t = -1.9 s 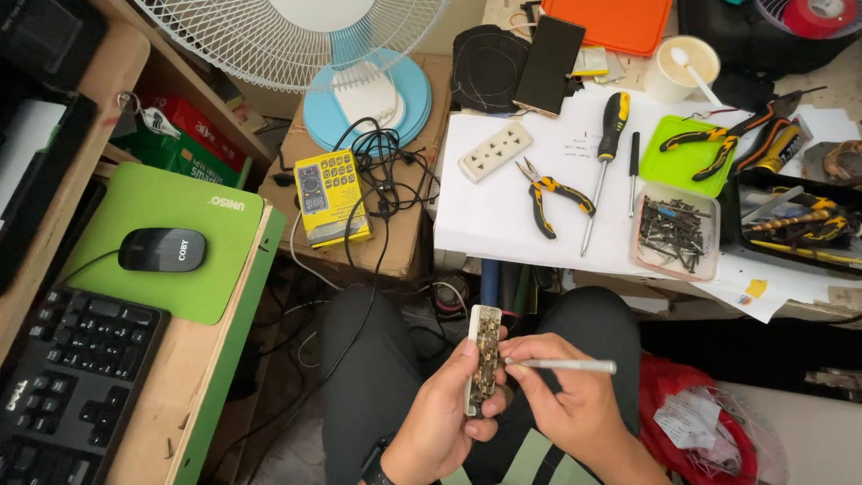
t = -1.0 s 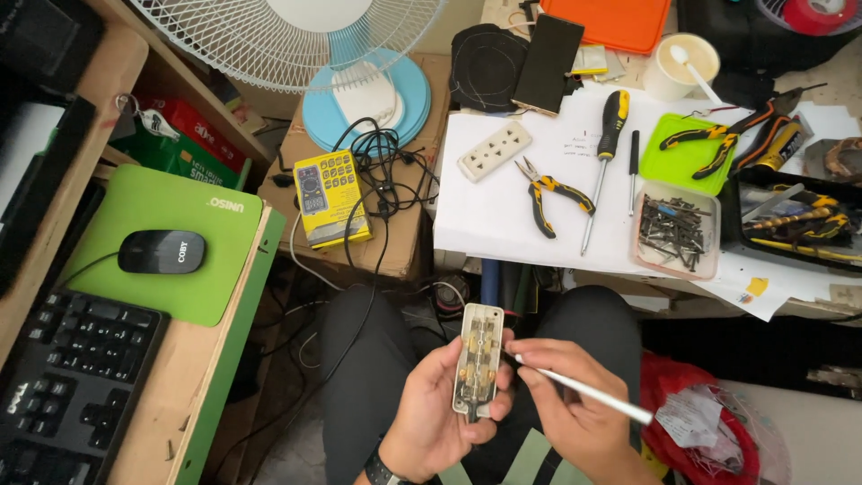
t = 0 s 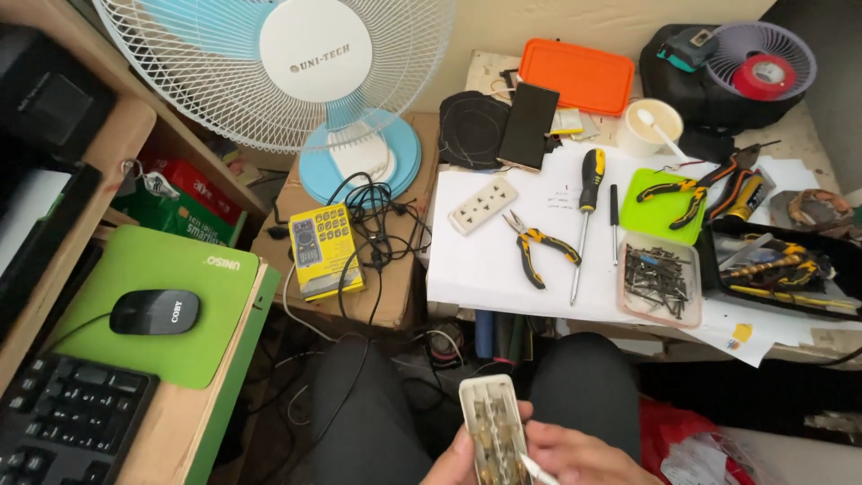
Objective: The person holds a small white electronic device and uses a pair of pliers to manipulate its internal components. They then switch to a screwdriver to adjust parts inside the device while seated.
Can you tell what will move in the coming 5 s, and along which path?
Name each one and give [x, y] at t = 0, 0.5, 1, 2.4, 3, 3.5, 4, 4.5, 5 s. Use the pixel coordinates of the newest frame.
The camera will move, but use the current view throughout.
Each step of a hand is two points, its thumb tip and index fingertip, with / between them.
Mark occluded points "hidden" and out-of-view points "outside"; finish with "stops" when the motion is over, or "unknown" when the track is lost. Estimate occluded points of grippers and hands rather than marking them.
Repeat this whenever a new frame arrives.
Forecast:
open white socket housing with brass contacts: [494, 434] [482, 430] [480, 433] [484, 429] [483, 425] [482, 427] [485, 426] stops
thin silver precision screwdriver: [537, 472] [517, 473] [513, 467] outside outside outside outside [562, 484] [570, 483]
left hand: [465, 429]/[525, 410] [453, 431]/[506, 393] [452, 428]/[501, 396] [459, 431]/[499, 392] [459, 429]/[500, 391] [458, 431]/[489, 393] [461, 430]/[494, 390] [464, 422]/[486, 383] [462, 421]/[488, 383]
right hand: outside/[525, 455] outside/[517, 456] [526, 474]/[510, 451] [503, 471]/[516, 455] [511, 460]/[521, 458] [510, 463]/[519, 465] [515, 458]/[521, 460] [514, 449]/[521, 462] [518, 446]/[523, 452]

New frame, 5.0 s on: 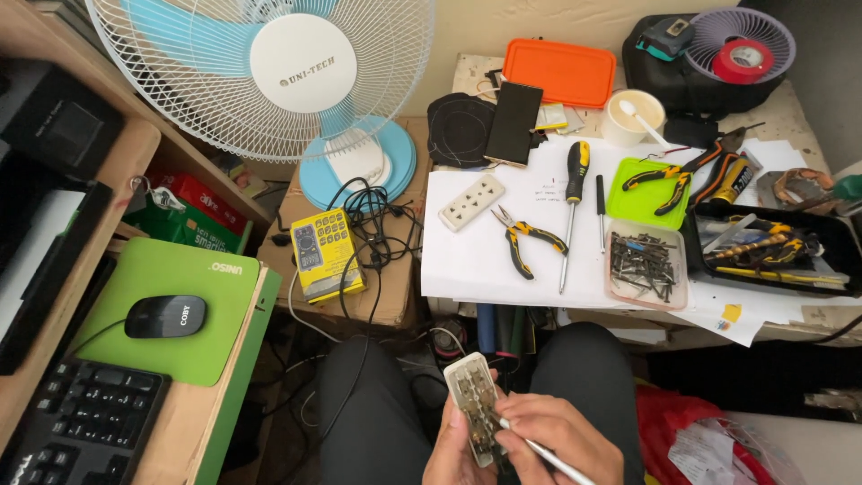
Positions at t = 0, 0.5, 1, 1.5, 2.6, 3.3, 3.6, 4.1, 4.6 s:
thin silver precision screwdriver: [550, 458] [554, 455] [564, 450] [559, 444] [553, 424] [555, 416] [556, 411] [551, 414] [548, 425]
left hand: [455, 409]/[480, 374] [456, 402]/[495, 374] [462, 400]/[497, 373] [453, 383]/[497, 360] [473, 383]/[508, 385] [469, 384]/[505, 393] [467, 384]/[505, 389] [464, 383]/[502, 392] [462, 385]/[502, 395]
right hand: [501, 425]/[505, 431] [506, 424]/[506, 438] [507, 420]/[508, 420] [506, 412]/[508, 412] [514, 417]/[502, 406] [514, 410]/[504, 403] [513, 409]/[505, 399] [509, 412]/[499, 406] [507, 414]/[497, 408]

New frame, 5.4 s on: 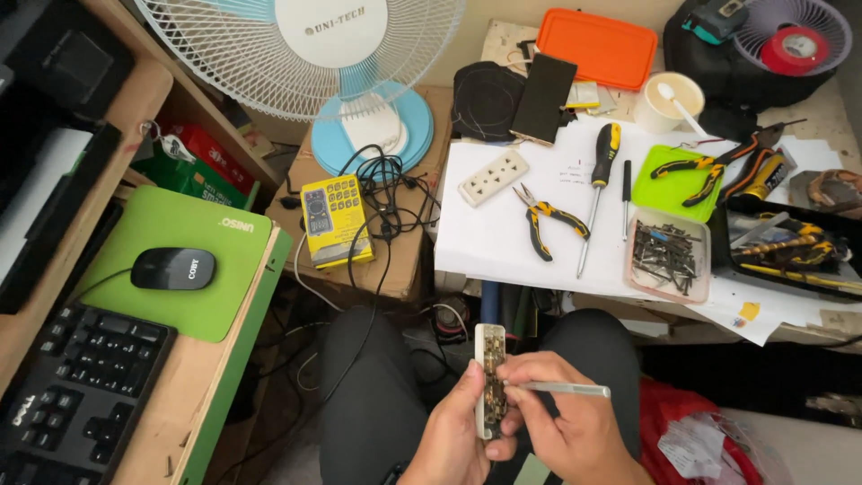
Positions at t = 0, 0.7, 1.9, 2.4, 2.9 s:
open white socket housing with brass contacts: [490, 381] [491, 381] [487, 380] [474, 384] [465, 375]
thin silver precision screwdriver: [559, 388] [565, 392] [567, 403] [589, 413] [637, 355]
left hand: [475, 359]/[513, 375] [478, 358]/[516, 370] [475, 362]/[511, 359] [456, 369]/[501, 358] [434, 365]/[497, 348]
right hand: [518, 386]/[510, 381] [522, 385]/[513, 379] [519, 387]/[511, 384] [527, 393]/[523, 387] [590, 377]/[563, 358]

